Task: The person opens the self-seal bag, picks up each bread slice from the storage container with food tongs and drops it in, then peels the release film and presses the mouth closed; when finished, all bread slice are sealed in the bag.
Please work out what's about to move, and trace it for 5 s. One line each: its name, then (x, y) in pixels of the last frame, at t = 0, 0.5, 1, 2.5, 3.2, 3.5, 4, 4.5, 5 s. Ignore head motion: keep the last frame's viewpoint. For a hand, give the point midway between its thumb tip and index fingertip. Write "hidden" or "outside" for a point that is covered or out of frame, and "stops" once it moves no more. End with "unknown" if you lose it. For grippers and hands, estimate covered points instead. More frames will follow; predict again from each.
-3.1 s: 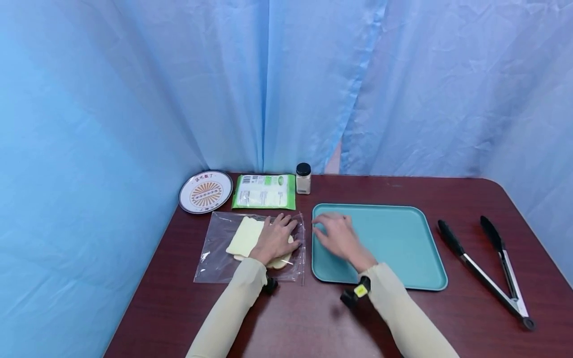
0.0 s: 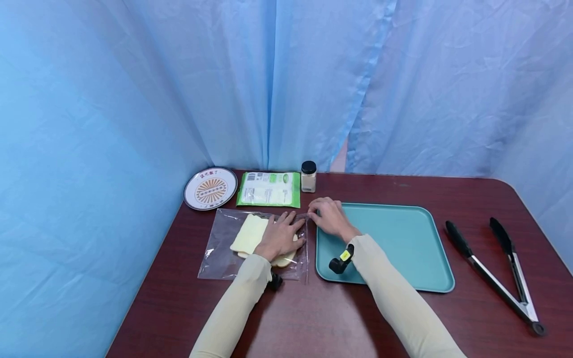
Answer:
thin clear release film strip: (308, 248) (308, 247) (307, 247) (307, 246) (304, 246) (306, 245) (312, 242) (319, 243) (337, 243)
right hand: (313, 214) (314, 211) (315, 212) (320, 212) (326, 213) (330, 215) (339, 215) (348, 217) (367, 218)

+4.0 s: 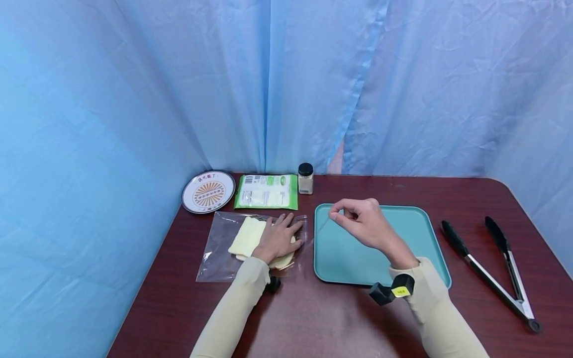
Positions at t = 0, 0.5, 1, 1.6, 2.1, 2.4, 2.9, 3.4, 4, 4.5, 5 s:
thin clear release film strip: (308, 243) (315, 244) (332, 244) (378, 250) (429, 262) (453, 271) (467, 302) (453, 309) (447, 310) stops
right hand: (334, 215) (343, 218) (362, 218) (419, 222) (468, 235) (492, 248) (501, 264) (483, 271) (478, 269) (445, 268) (365, 281)

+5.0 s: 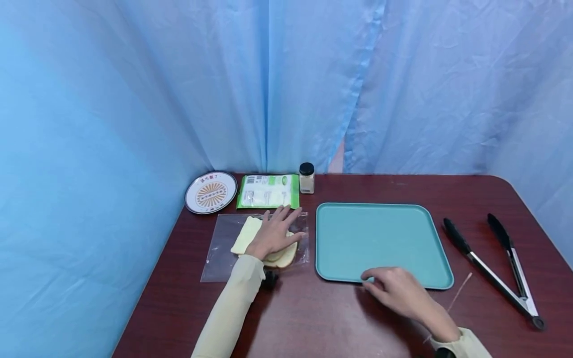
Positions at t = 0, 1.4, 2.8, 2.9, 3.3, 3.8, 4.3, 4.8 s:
clear self-seal bag with bread slices: (259, 244) (261, 246) (257, 267) stops
left hand: (307, 220) (274, 229) (252, 259) (252, 263) (252, 268) (229, 240) (231, 223) (237, 225)
right hand: (366, 280) (267, 310) (290, 270) (292, 267) (295, 262) (301, 240) (301, 225) (299, 226)

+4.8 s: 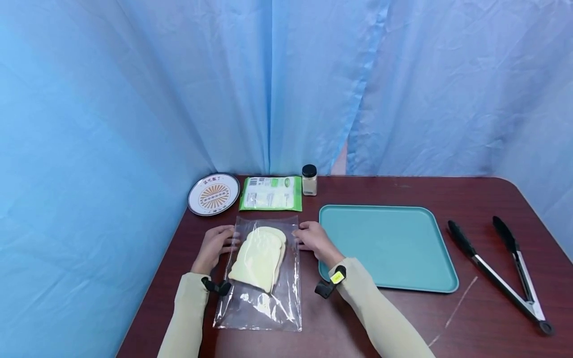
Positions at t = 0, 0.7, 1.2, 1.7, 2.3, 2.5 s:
clear self-seal bag with bread slices: (261, 270) (261, 269) (260, 267) (260, 255) (262, 226) (264, 227)
left hand: (239, 227) (245, 229) (244, 229) (236, 221) (224, 210) (221, 209)
right hand: (301, 228) (297, 233) (295, 231) (297, 221) (302, 205) (302, 203)

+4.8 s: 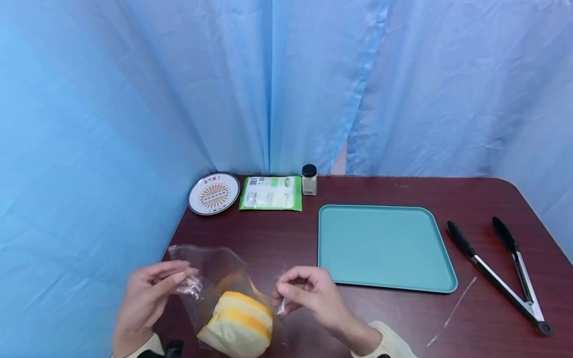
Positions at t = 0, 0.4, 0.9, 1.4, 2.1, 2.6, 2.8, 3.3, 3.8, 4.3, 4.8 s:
clear self-seal bag with bread slices: (235, 306) (252, 290) (260, 280) (263, 273) (261, 270) (261, 270) stops
left hand: (191, 267) (223, 241) (243, 235) (245, 231) (248, 220) (245, 221) (245, 224) stops
right hand: (281, 286) (293, 249) (302, 242) (304, 235) (302, 226) (304, 225) (305, 225) (306, 227) (309, 232) stops

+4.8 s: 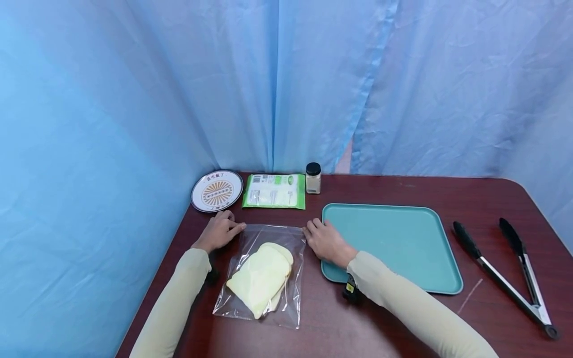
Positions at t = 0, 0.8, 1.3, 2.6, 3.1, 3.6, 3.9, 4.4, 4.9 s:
left hand: (248, 226) (249, 227) (249, 227) (278, 242) (277, 242) (265, 241) unknown
right hand: (311, 232) (311, 232) (306, 229) (281, 243) (281, 244) (289, 245) (291, 246) (296, 245) (300, 248)

